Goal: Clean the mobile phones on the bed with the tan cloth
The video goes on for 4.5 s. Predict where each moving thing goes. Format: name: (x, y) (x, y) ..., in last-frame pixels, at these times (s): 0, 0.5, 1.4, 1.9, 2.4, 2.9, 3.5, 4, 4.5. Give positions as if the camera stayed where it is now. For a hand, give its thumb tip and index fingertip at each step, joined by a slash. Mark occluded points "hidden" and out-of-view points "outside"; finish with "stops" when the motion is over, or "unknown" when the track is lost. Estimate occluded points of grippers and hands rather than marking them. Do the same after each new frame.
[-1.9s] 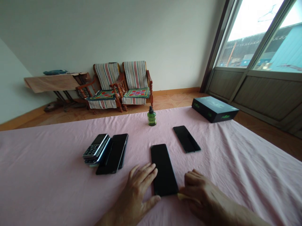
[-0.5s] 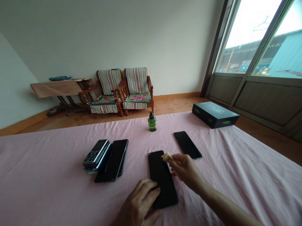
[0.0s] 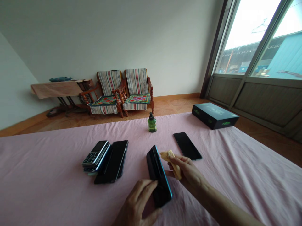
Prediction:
blue iridescent smartphone: (159, 175) (153, 173) (151, 171) (152, 169) (155, 170) stops
tan cloth: (171, 161) (163, 170) (159, 176) (166, 146) (170, 147) (171, 149) (149, 166) (134, 189) (170, 152)
left hand: (157, 207)/(159, 183) (148, 202)/(156, 181) (143, 198)/(151, 186) (139, 193)/(146, 189) (135, 183)/(142, 180) (134, 185)/(143, 182) (136, 184)/(138, 174) (135, 186)/(132, 170) (137, 184)/(142, 182)
right hand: (171, 156)/(165, 159) (163, 169)/(158, 176) (160, 175)/(157, 186) (165, 147)/(169, 158) (172, 151)/(169, 153) (173, 155)/(166, 149) (152, 175)/(145, 168) (142, 195)/(131, 188) (172, 158)/(166, 151)

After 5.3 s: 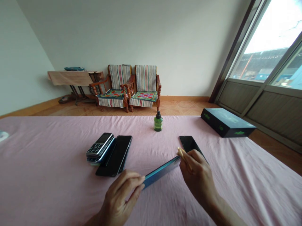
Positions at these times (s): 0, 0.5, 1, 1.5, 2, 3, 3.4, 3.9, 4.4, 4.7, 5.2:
blue iridescent smartphone: (161, 172) (162, 170) (162, 172) (153, 172) (159, 168) (156, 171) (158, 169) (156, 169) (157, 169) (158, 169) (154, 169)
tan cloth: (181, 153) (153, 171) (140, 192) (175, 157) (141, 175) (179, 155) (179, 163) (177, 154) (178, 162) (178, 163) (176, 159)
left hand: (139, 184)/(145, 183) (140, 183)/(143, 175) (138, 185)/(142, 172) (134, 179)/(140, 173) (134, 179)/(135, 168) (136, 177)/(141, 171) (136, 176)/(140, 170) stops
right hand: (182, 160)/(176, 151) (156, 184)/(149, 169) (151, 195)/(139, 184) (176, 163)/(170, 154) (146, 185)/(138, 172) (180, 156)/(177, 162) (180, 164)/(184, 178) (179, 158)/(173, 159) (180, 166)/(182, 175) (180, 168)/(182, 176) (178, 164)/(178, 173)

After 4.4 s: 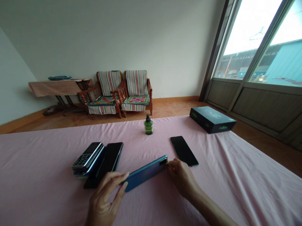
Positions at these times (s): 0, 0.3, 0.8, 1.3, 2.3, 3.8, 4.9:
tan cloth: (168, 163) (169, 164) (167, 161) (167, 159) (170, 163) (174, 158) (166, 153)
left hand: (124, 184)/(129, 177) (124, 184)/(128, 176) (124, 183)/(127, 176) (123, 179)/(124, 172) (128, 178)/(131, 173) (128, 186)/(137, 178) (129, 183)/(133, 175)
right hand: (171, 167)/(172, 176) (171, 169)/(172, 177) (168, 165)/(169, 174) (166, 161)/(171, 170) (165, 157)/(170, 169) (172, 150)/(168, 160) (167, 153)/(168, 164)

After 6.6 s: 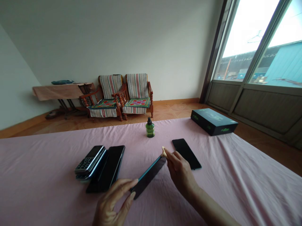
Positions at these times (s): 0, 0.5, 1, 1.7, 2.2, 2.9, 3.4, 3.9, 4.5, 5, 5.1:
tan cloth: (164, 153) (147, 173) (162, 156) (131, 194) (169, 150) (154, 165) (160, 156) (154, 164) (159, 158) (134, 191) (137, 187)
left hand: (132, 194)/(138, 183) (132, 194)/(133, 179) (132, 194)/(130, 178) (132, 196)/(130, 179) (132, 196)/(132, 182) (131, 193)/(133, 185) (131, 194)/(133, 187) stops
right hand: (170, 159)/(163, 149) (155, 183)/(143, 170) (167, 164)/(159, 153) (142, 201)/(127, 189) (173, 155)/(167, 149) (160, 172)/(152, 160) (164, 163)/(158, 153) (159, 171)/(151, 159) (162, 167)/(155, 155) (144, 198)/(132, 181) (147, 193)/(135, 177)

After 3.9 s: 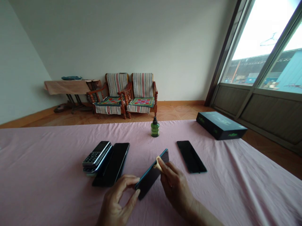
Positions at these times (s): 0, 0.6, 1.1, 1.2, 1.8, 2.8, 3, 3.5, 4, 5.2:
blue iridescent smartphone: (152, 174) (152, 174) (153, 171) (154, 171) (153, 176) (152, 175) (149, 176) (160, 167) (157, 162) (157, 160)
tan cloth: (159, 163) (164, 157) (140, 188) (143, 184) (165, 157) (160, 173) (167, 172) (176, 166) (158, 176) (161, 175)
left hand: (137, 189)/(139, 183) (137, 189)/(139, 183) (137, 189)/(140, 184) (137, 189)/(140, 184) (138, 194)/(142, 189) (136, 190)/(143, 185) (142, 182)/(149, 178) (157, 183)/(162, 181) (152, 178)/(160, 178) (153, 174)/(155, 174)
right hand: (165, 171)/(157, 158) (167, 167)/(161, 154) (149, 196)/(139, 178) (152, 191)/(142, 174) (169, 165)/(162, 154) (165, 185)/(156, 169) (168, 183)/(161, 169) (175, 169)/(168, 162) (164, 188)/(159, 169) (168, 182)/(159, 172)

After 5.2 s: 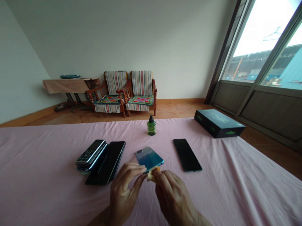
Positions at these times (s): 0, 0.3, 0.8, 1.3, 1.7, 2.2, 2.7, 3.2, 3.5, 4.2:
tan cloth: (153, 175) (159, 172) (153, 173) (152, 176) (154, 171) (156, 173) (152, 173) (154, 172) (153, 172) (158, 170)
right hand: (159, 182)/(151, 171) (164, 182)/(158, 172) (160, 182)/(153, 174) (160, 182)/(152, 173) (161, 183)/(153, 173) (161, 181)/(153, 172) (161, 183)/(154, 174) (161, 181)/(154, 173) (162, 181)/(153, 173) (164, 179)/(156, 172)

